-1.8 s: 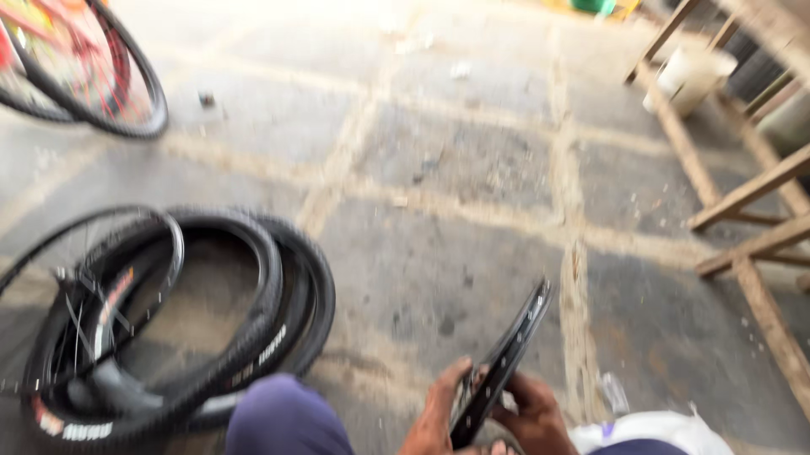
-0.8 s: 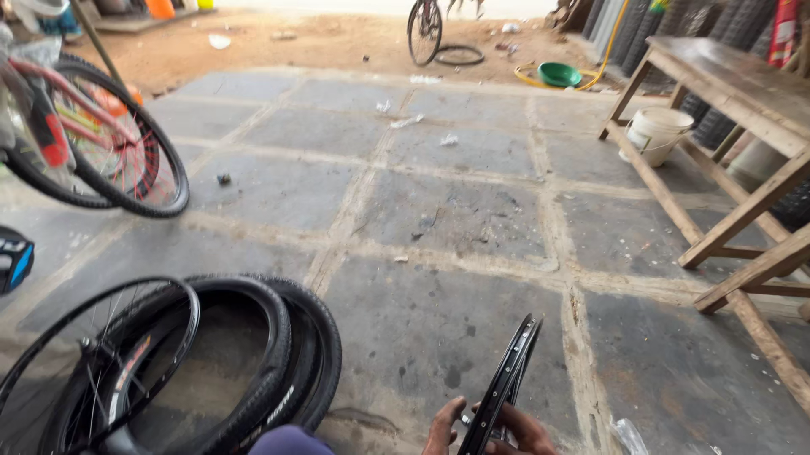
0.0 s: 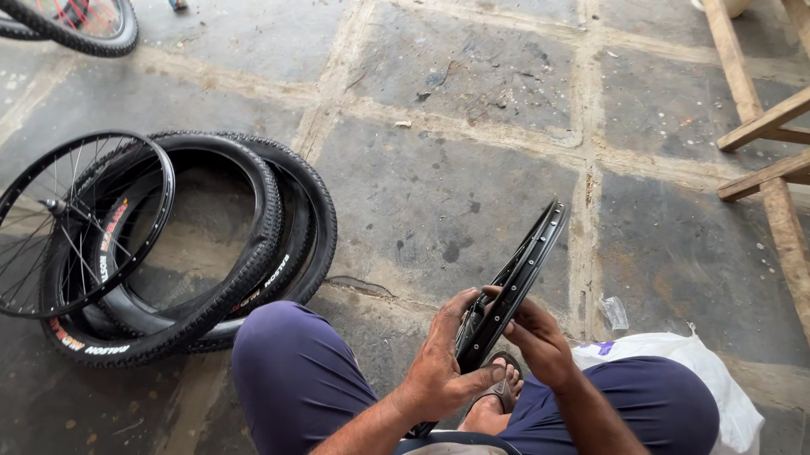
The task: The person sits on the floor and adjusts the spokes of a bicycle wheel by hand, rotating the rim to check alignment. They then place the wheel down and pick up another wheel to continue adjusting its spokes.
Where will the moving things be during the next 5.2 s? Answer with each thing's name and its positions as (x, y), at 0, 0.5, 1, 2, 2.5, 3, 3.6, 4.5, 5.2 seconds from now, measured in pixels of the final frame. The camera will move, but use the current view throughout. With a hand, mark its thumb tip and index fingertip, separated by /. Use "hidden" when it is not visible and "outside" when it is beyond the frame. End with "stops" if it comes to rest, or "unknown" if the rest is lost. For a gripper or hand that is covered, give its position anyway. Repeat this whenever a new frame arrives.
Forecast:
black spoked bicycle wheel: (496, 310) (490, 308) (481, 304) (478, 261) (463, 253) (452, 273) (448, 273) (452, 283) (568, 267)
small round metal spoke key: hidden hidden (537, 281) hidden hidden hidden hidden hidden (540, 300)
left hand: (501, 371)/(469, 292) (488, 364)/(464, 306) (487, 346)/(476, 331) (468, 226)/(464, 237) (438, 229)/(434, 253) (428, 249)/(428, 268) (424, 251)/(412, 260) (517, 306)/(500, 236) (475, 332)/(455, 269)
right hand: (504, 327)/(494, 292) (490, 320)/(489, 302) (548, 277)/(545, 264) (492, 237)/(483, 244) (485, 233)/(471, 245) (469, 262)/(462, 271) (466, 259)/(458, 275) (461, 263)/(453, 271) (551, 276)/(530, 273)

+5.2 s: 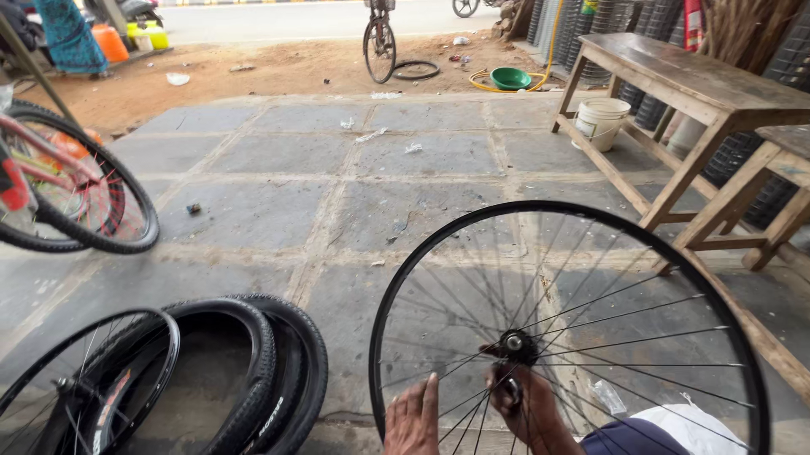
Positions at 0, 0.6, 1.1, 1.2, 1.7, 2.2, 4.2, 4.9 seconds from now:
black spoked bicycle wheel: (525, 351) (632, 323) outside outside outside (681, 426) stops
left hand: (460, 433)/(429, 373) (438, 423)/(406, 365) (397, 442)/(387, 415) (390, 437)/(381, 412) (407, 439)/(398, 418) (419, 434)/(410, 419) (481, 437)/(474, 409) (465, 409)/(460, 392)
right hand: (512, 362)/(494, 363) (651, 334)/(624, 323) outside outside outside outside unknown

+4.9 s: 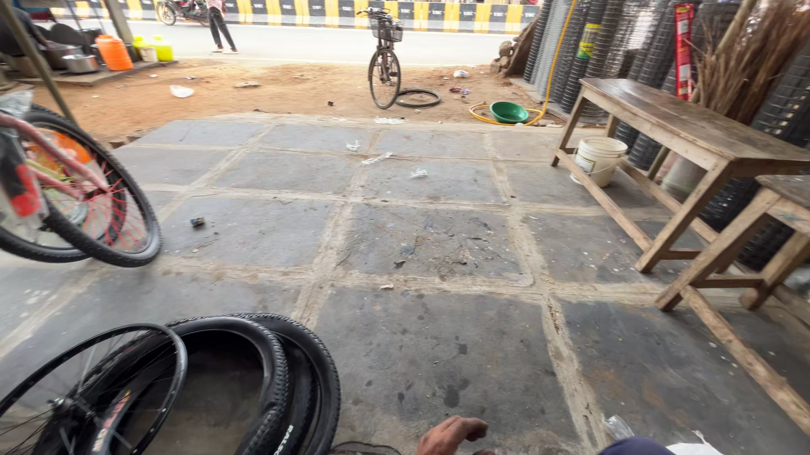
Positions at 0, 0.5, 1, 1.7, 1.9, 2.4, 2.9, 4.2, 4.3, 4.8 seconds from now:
black spoked bicycle wheel: hidden (543, 355) (434, 412) (443, 425) (449, 429) (465, 438) (478, 438) (484, 432) (478, 429) (485, 441)
left hand: (489, 444)/(482, 426) outside/(406, 420) outside/(384, 420) outside outside outside outside/(450, 422) outside outside outside/(456, 417)

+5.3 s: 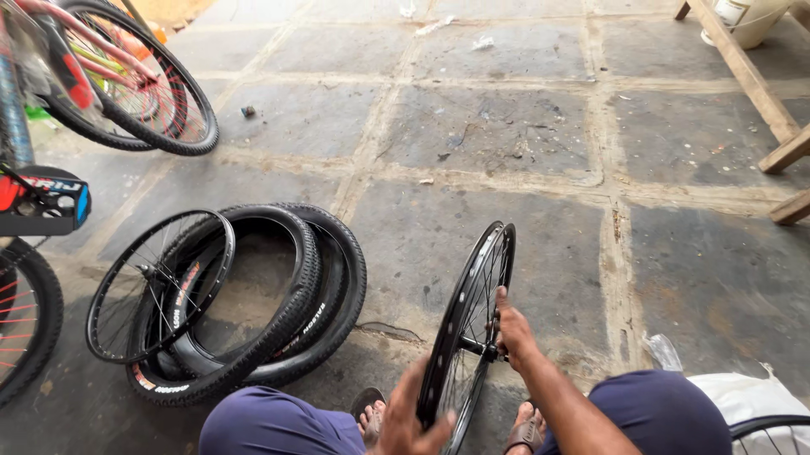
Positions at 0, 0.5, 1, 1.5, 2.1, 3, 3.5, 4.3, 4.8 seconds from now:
black spoked bicycle wheel: (471, 344) (481, 340) (480, 342) (475, 354) (424, 362) (423, 350) (415, 352) stops
small round metal spoke key: hidden hidden hidden hidden hidden (391, 389) (371, 402) (364, 407) (358, 418)
left hand: (451, 412)/(432, 349) (464, 417)/(454, 352) (455, 419)/(441, 359) (452, 412)/(437, 340) (394, 314)/(365, 277) (356, 330)/(343, 328) stops
right hand: (506, 280)/(494, 307) (518, 274)/(507, 311) (529, 276)/(495, 304) (502, 285)/(489, 318) (430, 317)/(449, 323) (385, 392)/(388, 390) (371, 424)/(370, 401) (373, 422)/(367, 406) (361, 429)/(357, 410)

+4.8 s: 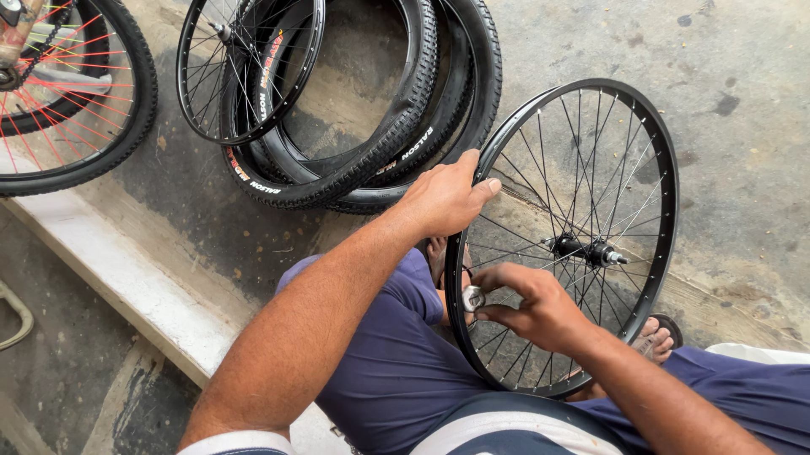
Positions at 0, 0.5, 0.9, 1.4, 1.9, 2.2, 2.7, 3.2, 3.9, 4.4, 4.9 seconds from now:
small round metal spoke key: (473, 298) (474, 302) (476, 302) (474, 298) (477, 296) (481, 318) (497, 292) (474, 302) stops
left hand: (496, 184)/(471, 170) (496, 184)/(470, 169) (497, 184)/(472, 170) (498, 182)/(474, 160) (511, 163)/(483, 152) (505, 179)/(490, 135) (490, 206)/(470, 172) (491, 202)/(464, 182) (493, 202)/(466, 181) stops
right hand: (476, 313)/(474, 288) (472, 316)/(476, 289) (471, 317)/(474, 286) (471, 322)/(462, 289) (473, 321)/(470, 288) (482, 328)/(478, 310) (498, 311)/(498, 294) (488, 307)/(478, 291) (471, 324)/(467, 287) (477, 328)/(465, 285) (483, 310)/(476, 298)

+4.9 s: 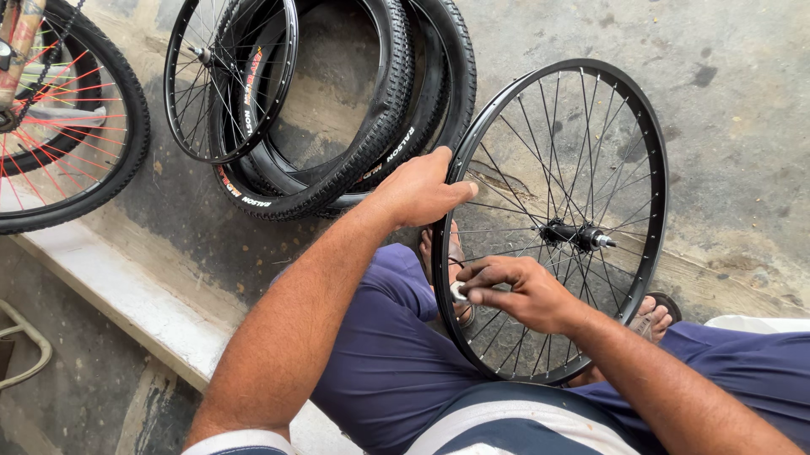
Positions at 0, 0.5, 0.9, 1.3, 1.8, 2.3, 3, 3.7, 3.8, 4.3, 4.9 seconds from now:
small round metal spoke key: (459, 292) (465, 298) (478, 316) (487, 297) (457, 288) (459, 294) (462, 293) (460, 292) (461, 295) (462, 310) (457, 294)
left hand: (471, 188)/(443, 177) (495, 133)/(469, 99) (489, 164)/(470, 117) (468, 188)/(449, 156) (469, 177)/(442, 166) (467, 179)/(440, 168) (468, 181)/(442, 170) (470, 180)/(443, 170) (471, 181)/(443, 171) (473, 160)/(457, 135) (460, 194)/(438, 180)
right hand: (467, 300)/(461, 289) (463, 316)/(456, 279) (472, 336)/(465, 310) (491, 315)/(490, 296) (469, 297)/(466, 286) (460, 305)/(452, 280) (459, 308)/(459, 281) (461, 306)/(462, 279) (460, 307)/(454, 270) (468, 331)/(465, 315) (464, 298)/(457, 288)

